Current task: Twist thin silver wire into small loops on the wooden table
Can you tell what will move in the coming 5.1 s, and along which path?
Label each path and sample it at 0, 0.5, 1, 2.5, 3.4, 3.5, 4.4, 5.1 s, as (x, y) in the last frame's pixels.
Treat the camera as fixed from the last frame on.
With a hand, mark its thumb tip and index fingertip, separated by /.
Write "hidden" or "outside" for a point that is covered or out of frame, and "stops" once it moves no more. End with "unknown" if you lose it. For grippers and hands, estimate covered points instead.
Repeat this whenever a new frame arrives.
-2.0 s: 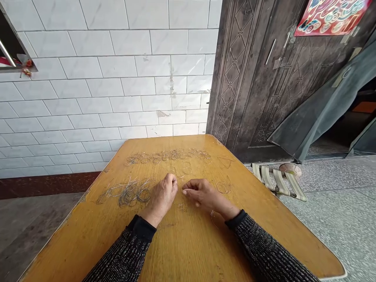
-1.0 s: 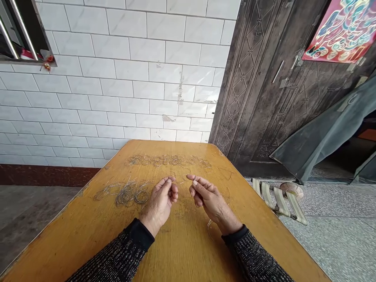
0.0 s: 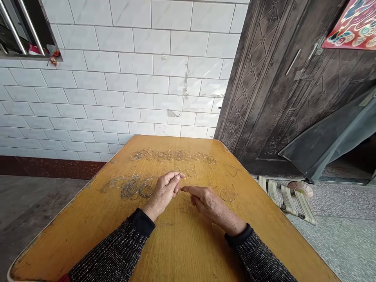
thin silver wire piece: (183, 182) (187, 176) (191, 182) (192, 184) (192, 187) (192, 187) (191, 176) (185, 181)
left hand: (182, 176)/(186, 177) (184, 177)/(183, 174) (189, 186)/(189, 182) (183, 185)/(187, 182) (187, 189)/(191, 187) (187, 190)/(191, 188) (180, 180)/(184, 181) (180, 175)/(180, 176)
right hand: (195, 196)/(180, 192) (196, 192)/(184, 189) (198, 184)/(193, 185) (199, 181)/(199, 184) (200, 181)/(196, 176) (199, 184)/(194, 179) (202, 178)/(198, 181) (188, 188)/(182, 190)

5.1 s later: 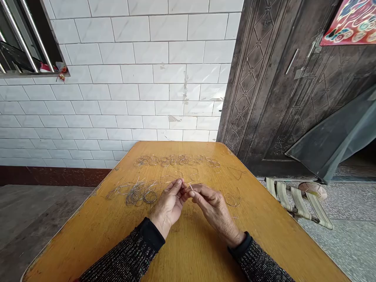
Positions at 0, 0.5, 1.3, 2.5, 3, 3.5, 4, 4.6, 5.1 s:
thin silver wire piece: (188, 186) (190, 187) (181, 196) (180, 193) (184, 194) (181, 191) (184, 187) (187, 185) (191, 188)
left hand: (183, 180)/(183, 182) (186, 184)/(183, 178) (184, 183)/(181, 182) (182, 182)/(180, 184) (182, 180)/(180, 181) (176, 176)/(180, 181) (180, 178)/(184, 186) (186, 182)/(183, 182) (189, 188)/(190, 184)
right hand: (191, 194)/(185, 196) (194, 194)/(185, 191) (186, 204)/(178, 201) (183, 208)/(175, 203) (189, 206)/(178, 200) (187, 207)/(176, 198) (197, 189)/(190, 194) (195, 186)/(191, 192) (196, 187)/(190, 185)

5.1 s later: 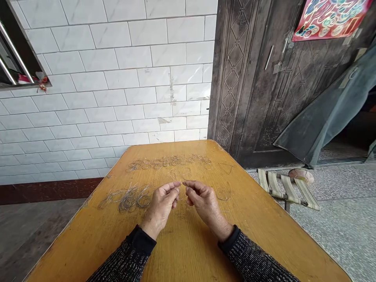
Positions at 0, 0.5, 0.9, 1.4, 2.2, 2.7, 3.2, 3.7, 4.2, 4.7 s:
thin silver wire piece: (182, 189) (183, 190) (182, 187) (185, 190) (181, 190) (182, 193) (179, 193) (179, 196) (181, 193) (183, 190)
left hand: (179, 189)/(181, 185) (181, 192)/(184, 190) (183, 189)/(184, 191) (184, 189)/(185, 196) (180, 189)/(178, 189) (182, 191)/(180, 194) (178, 187)/(176, 189) stops
right hand: (186, 187)/(181, 186) (190, 189)/(181, 189) (187, 190)/(180, 192) (185, 188)/(188, 194) (184, 191)/(187, 198) (182, 191)/(185, 195) (177, 198)/(179, 193) (179, 195)/(180, 196) (183, 191)/(185, 191) (186, 188)/(187, 190)

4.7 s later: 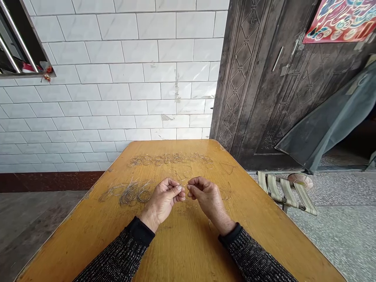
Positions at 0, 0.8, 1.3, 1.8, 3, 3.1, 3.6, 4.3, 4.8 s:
thin silver wire piece: (185, 187) (187, 186) (198, 177) (205, 171) (197, 170) stops
thin silver wire piece: (225, 192) (225, 192) (225, 192) (225, 192) (225, 192) (225, 192) (225, 191) (204, 191) (187, 186)
left hand: (184, 188)/(177, 187) (181, 184)/(180, 181) (184, 191)/(184, 190) (191, 211)/(198, 214) (193, 210)/(198, 212) (193, 209)/(198, 212) (193, 209)/(198, 213) (195, 197)/(195, 193) (181, 183)/(180, 184)
right hand: (188, 185)/(189, 187) (190, 182)/(193, 183) (201, 174)/(202, 175) (205, 169)/(209, 171) (228, 178)/(227, 180) (227, 180)/(225, 182) (224, 188)/(223, 189) (201, 185)/(204, 189) (190, 180)/(190, 188)

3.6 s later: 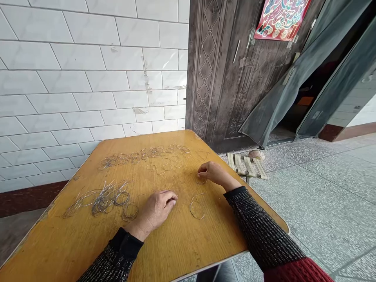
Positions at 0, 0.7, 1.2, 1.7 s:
thin silver wire piece: (201, 178) (183, 181) (166, 180) (163, 176)
left hand: (174, 201)/(178, 204) (174, 190)/(174, 185) (158, 180)/(158, 180) (154, 178)/(153, 178)
right hand: (200, 175)/(200, 176) (179, 177)/(183, 180) (168, 174)/(169, 182) (167, 174)/(170, 183)

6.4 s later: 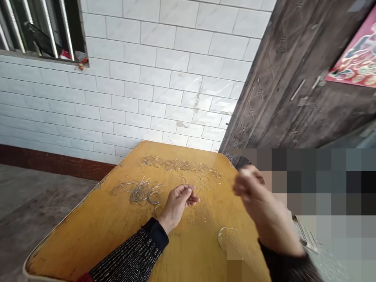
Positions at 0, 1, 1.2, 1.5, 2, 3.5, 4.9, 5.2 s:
thin silver wire piece: (196, 190) (205, 188) (208, 189) (210, 195) (200, 170) (202, 194) (199, 196) (199, 199)
left hand: (193, 190)/(194, 192) (186, 186)/(187, 184) (184, 184)/(185, 183) (198, 198)/(205, 195) (192, 186)/(194, 187) (200, 194)/(202, 193) (196, 193)/(197, 198) (194, 192)/(196, 198)
right hand: (228, 173)/(220, 177) (221, 183)/(213, 185) (226, 182)/(217, 183) (220, 183)/(214, 189) (209, 189)/(203, 199) (206, 194)/(201, 196) (203, 201)/(201, 200) (204, 200)/(202, 200)

